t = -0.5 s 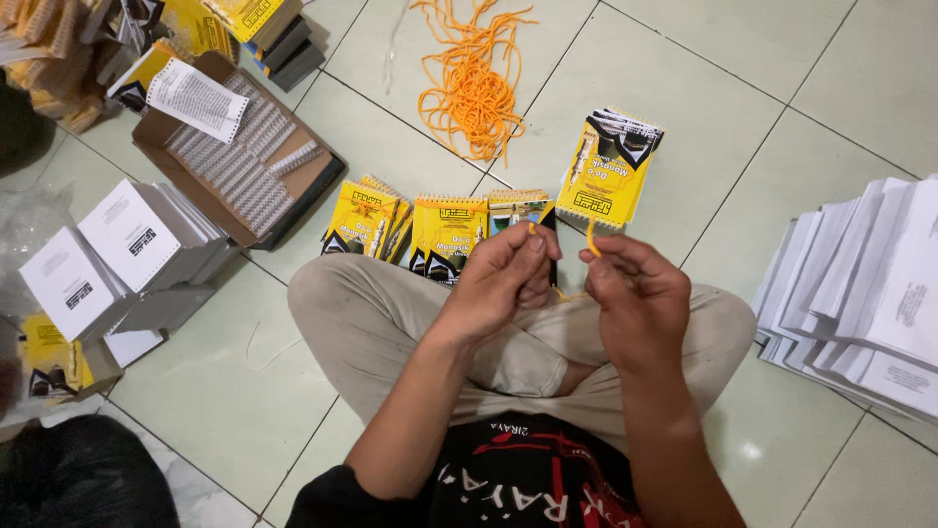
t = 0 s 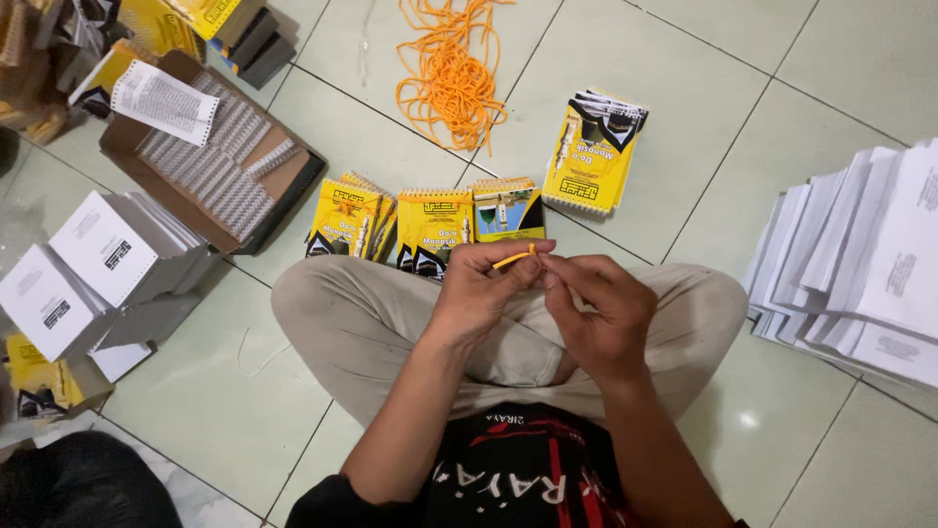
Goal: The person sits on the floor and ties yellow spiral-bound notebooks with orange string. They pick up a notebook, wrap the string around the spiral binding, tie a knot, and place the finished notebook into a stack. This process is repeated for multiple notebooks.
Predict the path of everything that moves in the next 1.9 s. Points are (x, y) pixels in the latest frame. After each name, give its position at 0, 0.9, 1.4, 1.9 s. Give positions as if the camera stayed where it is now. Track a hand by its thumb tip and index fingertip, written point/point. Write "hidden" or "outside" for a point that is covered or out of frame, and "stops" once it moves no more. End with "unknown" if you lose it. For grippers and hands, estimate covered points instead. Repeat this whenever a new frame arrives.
short orange string: (522, 257) (535, 275) (531, 283) (538, 310)
left hand: (544, 267)/(550, 250) (536, 267)/(540, 253) (532, 273)/(534, 260) (544, 334)/(539, 265)
right hand: (551, 279)/(547, 264) (551, 300)/(546, 291) (550, 307)/(546, 301) (562, 340)/(552, 313)

